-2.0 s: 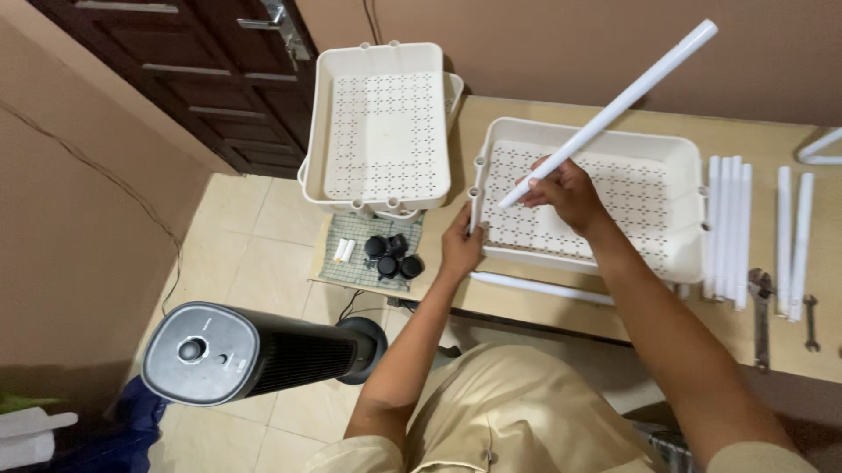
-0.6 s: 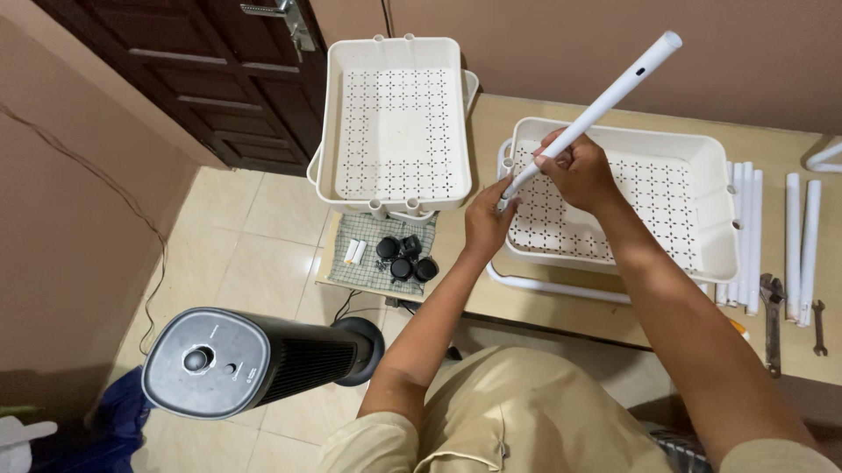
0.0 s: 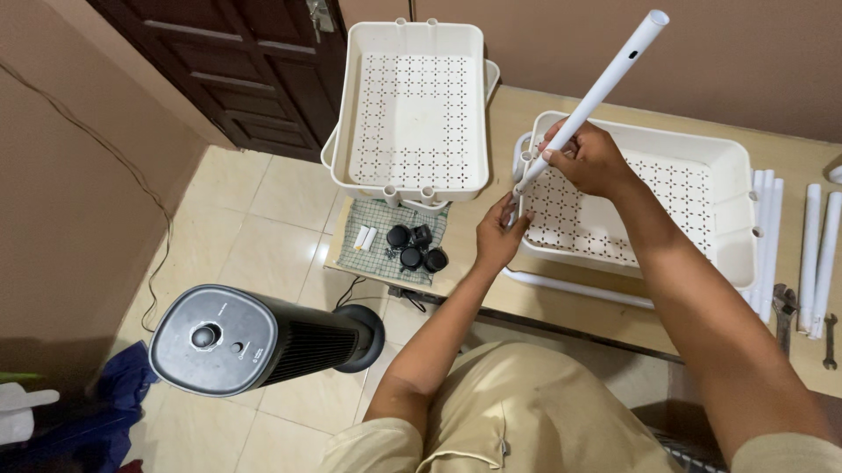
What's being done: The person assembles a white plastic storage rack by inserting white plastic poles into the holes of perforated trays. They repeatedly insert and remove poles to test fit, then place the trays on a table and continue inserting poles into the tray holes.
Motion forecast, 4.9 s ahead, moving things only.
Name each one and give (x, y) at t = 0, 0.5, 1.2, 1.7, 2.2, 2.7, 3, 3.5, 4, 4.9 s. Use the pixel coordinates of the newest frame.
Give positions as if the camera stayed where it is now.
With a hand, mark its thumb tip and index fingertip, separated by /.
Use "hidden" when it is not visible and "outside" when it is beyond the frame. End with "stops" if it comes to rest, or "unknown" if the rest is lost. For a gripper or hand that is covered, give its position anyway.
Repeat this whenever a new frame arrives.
straight white pole: (591, 102) (578, 110) (547, 125) (548, 127) (547, 131) (552, 132) (550, 130) (563, 134) (563, 136) (570, 127)
white perforated tray with tube legs: (637, 204) (636, 202) (639, 201) (637, 199) (637, 204) (640, 194) (631, 203) (615, 206) (607, 200) (597, 198)
left hand: (529, 216)/(511, 193) (530, 217)/(510, 195) (532, 222)/(511, 197) (537, 223)/(517, 211) (550, 234)/(527, 202) (546, 225)/(528, 216) (540, 229)/(517, 214) (570, 236)/(524, 226) (574, 231)/(529, 223) (573, 231)/(530, 221)
right hand: (544, 156)/(548, 144) (539, 161)/(540, 150) (524, 172)/(525, 157) (523, 173)/(528, 155) (530, 136)/(541, 101) (540, 95)/(567, 111) (542, 97)/(567, 116) (565, 83)/(579, 109) (558, 95)/(586, 118) (578, 79)/(592, 107)

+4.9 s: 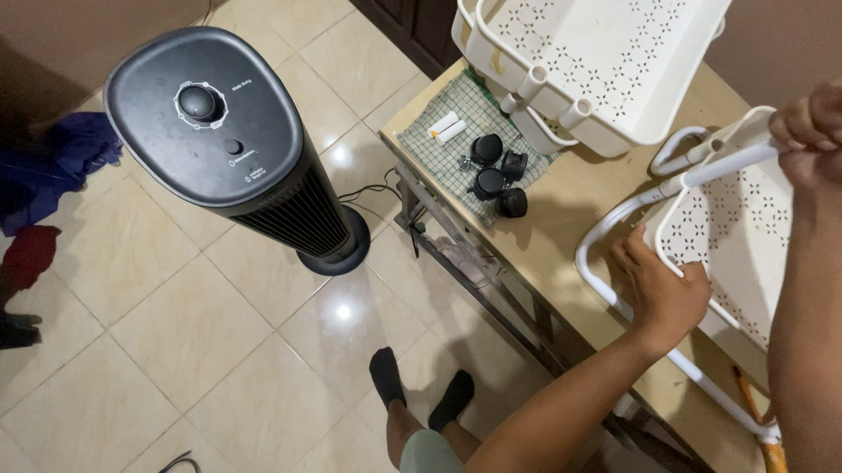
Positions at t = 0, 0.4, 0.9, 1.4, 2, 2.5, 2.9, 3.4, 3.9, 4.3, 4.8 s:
straight white pole: (792, 143) (779, 152) (780, 146) (784, 138) (787, 144) (791, 145) (821, 123) (834, 136) stops
white perforated tray with tube legs: (756, 250) (736, 248) (731, 242) (719, 233) (728, 238) (733, 245) (757, 257) (775, 292) (763, 282) (788, 292) (784, 292)
orange screwdriver: (760, 423) (760, 423) (760, 423) (760, 423) (760, 423) (760, 423) (760, 423) (760, 423) (760, 423) (742, 450) outside
left hand: (688, 270)/(637, 228) (687, 270)/(639, 228) (687, 270)/(637, 226) (688, 264)/(640, 226) (691, 266)/(641, 232) (687, 268)/(637, 229) (675, 261)/(630, 227) (648, 263)/(611, 226) (626, 245)/(588, 219) (642, 249)/(601, 220) (633, 247)/(598, 223)
right hand: outside/(837, 136) (799, 101)/(793, 155) (790, 110)/(794, 156) (791, 101)/(796, 115) (776, 115)/(785, 157) (764, 124)/(786, 164) (762, 107)/(767, 115) (829, 420)/outside (782, 459)/(801, 464) (722, 457)/(737, 451) outside

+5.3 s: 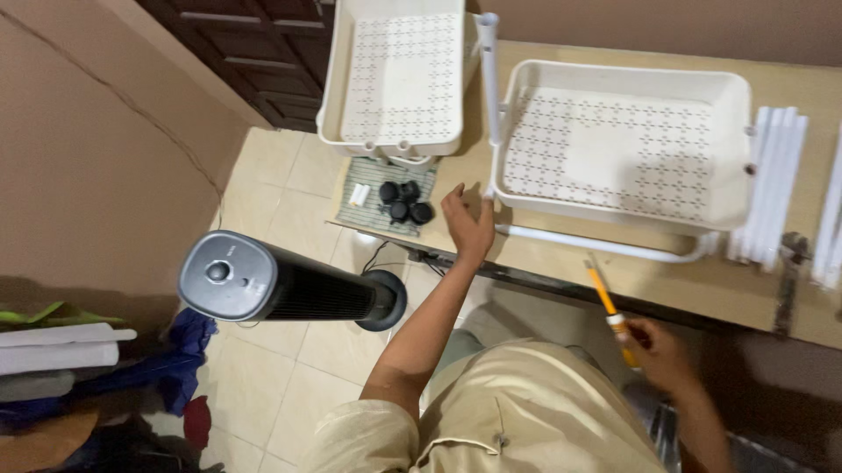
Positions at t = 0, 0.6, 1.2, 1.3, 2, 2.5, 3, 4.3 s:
orange screwdriver: (613, 315) (486, 298) (477, 303) (478, 304) (479, 301) (476, 299) (469, 289) (478, 242)
left hand: (487, 200)/(462, 184) (378, 221)/(374, 213) (374, 217)/(373, 220) (374, 216)/(371, 218) (368, 215)/(367, 216) (377, 213)/(379, 215) (445, 227)/(448, 223) (489, 183)/(497, 185)
right hand: (620, 335)/(621, 325) (493, 316)/(497, 308) (481, 321)/(487, 315) (482, 321)/(487, 314) (483, 319)/(487, 315) (481, 319)/(481, 314) (474, 308)/(475, 302) (481, 254)/(474, 251)

